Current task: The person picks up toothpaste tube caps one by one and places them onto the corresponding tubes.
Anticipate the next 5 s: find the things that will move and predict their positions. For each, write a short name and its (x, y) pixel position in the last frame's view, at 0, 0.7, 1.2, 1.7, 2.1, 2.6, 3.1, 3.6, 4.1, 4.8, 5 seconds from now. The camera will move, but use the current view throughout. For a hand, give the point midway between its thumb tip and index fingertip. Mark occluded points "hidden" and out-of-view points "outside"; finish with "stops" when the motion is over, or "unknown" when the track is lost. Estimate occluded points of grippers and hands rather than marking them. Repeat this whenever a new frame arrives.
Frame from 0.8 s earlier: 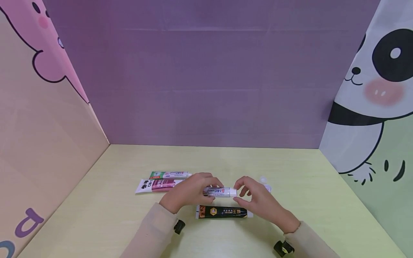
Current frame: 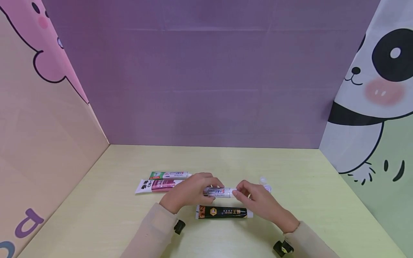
green and white toothpaste tube: (210, 192) (211, 193) (211, 192) (212, 193) (213, 193) (218, 193) (221, 193) (221, 193) (221, 196) (221, 200) (222, 200)
small white toothpaste cap: (234, 192) (234, 193) (235, 193) (235, 194) (237, 192) (243, 193) (246, 193) (247, 194) (246, 196) (246, 200) (246, 200)
left hand: (213, 191) (213, 192) (213, 192) (213, 192) (212, 192) (202, 193) (202, 193) (203, 193) (204, 194) (207, 197) (207, 197)
right hand: (228, 192) (230, 192) (226, 192) (227, 195) (229, 194) (236, 195) (238, 194) (237, 194) (236, 197) (237, 200) (237, 200)

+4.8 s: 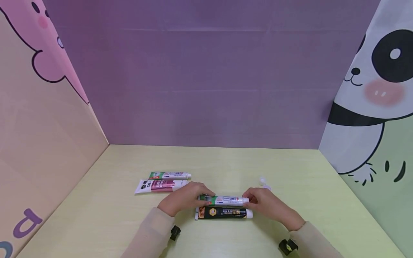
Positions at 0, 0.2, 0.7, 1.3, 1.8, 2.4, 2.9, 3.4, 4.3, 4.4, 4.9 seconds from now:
magenta and white toothpaste tube: (161, 186) (161, 186) (161, 186) (161, 186) (161, 186) (167, 186) (166, 187) (168, 190) (175, 190) (175, 190) (179, 189)
left hand: (207, 198) (206, 198) (203, 196) (191, 187) (182, 183) (172, 185) (171, 187) (172, 191) (180, 189) (180, 188) (183, 190)
right hand: (237, 201) (237, 201) (238, 199) (242, 195) (248, 191) (254, 188) (257, 187) stops

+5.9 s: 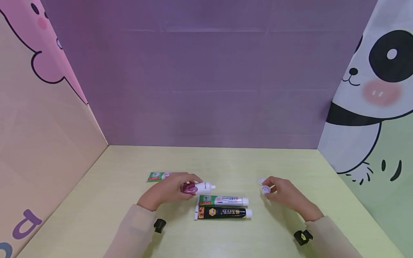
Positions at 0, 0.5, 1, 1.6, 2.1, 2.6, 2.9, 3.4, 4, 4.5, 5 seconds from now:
magenta and white toothpaste tube: (188, 188) (192, 190) (196, 191) (201, 192) (205, 193) (209, 194) stops
wide white toothpaste cap: (266, 189) (261, 191) (253, 194) (248, 193) (245, 194) (242, 196) (240, 197) stops
left hand: (192, 189) (195, 190) (199, 191) (204, 192) (209, 194) (210, 194) stops
right hand: (257, 190) (251, 190) (245, 192) (240, 193) (236, 195) (235, 196) (233, 197) (232, 197) (229, 194) (230, 189) (230, 193)

